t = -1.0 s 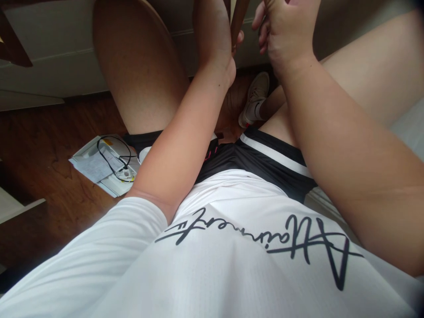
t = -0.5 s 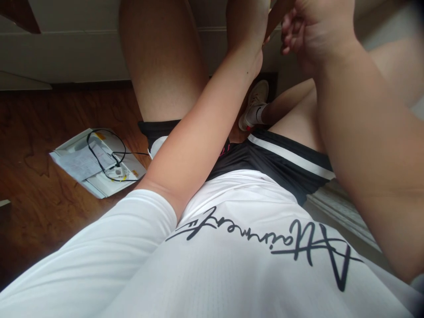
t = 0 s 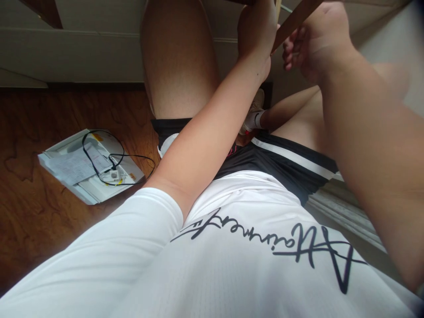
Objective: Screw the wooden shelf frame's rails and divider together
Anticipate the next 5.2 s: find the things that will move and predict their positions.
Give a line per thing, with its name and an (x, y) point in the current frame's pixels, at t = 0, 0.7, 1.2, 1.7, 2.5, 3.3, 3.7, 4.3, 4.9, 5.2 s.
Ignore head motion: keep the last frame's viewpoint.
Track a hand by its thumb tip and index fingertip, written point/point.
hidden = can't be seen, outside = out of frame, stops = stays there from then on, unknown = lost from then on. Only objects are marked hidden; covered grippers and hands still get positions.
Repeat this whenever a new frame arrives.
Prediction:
small metal hex key: (287, 10) (290, 8) (284, 9) outside (274, 12) (265, 15) (267, 15) (265, 16) (262, 16) (264, 13)
left hand: outside/(277, 10) outside/(280, 13) outside/(272, 18) outside/(273, 4) outside/(255, 6) outside/(247, 4) stops
right hand: (298, 19)/(295, 33) (300, 22)/(294, 31) (291, 13)/(302, 24) outside/(294, 26) outside/(276, 41) (276, 6)/(266, 54) (274, 23)/(270, 33) outside/(266, 39) (272, 13)/(263, 43) (274, 12)/(265, 41)

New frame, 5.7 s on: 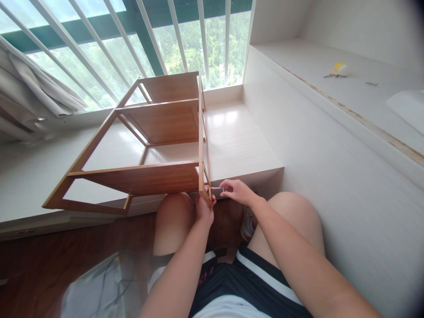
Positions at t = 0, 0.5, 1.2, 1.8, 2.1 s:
right hand: (221, 195)/(221, 191) (219, 184)/(220, 194) (221, 189)/(218, 185) (218, 187)/(222, 199) (221, 193)/(219, 188)

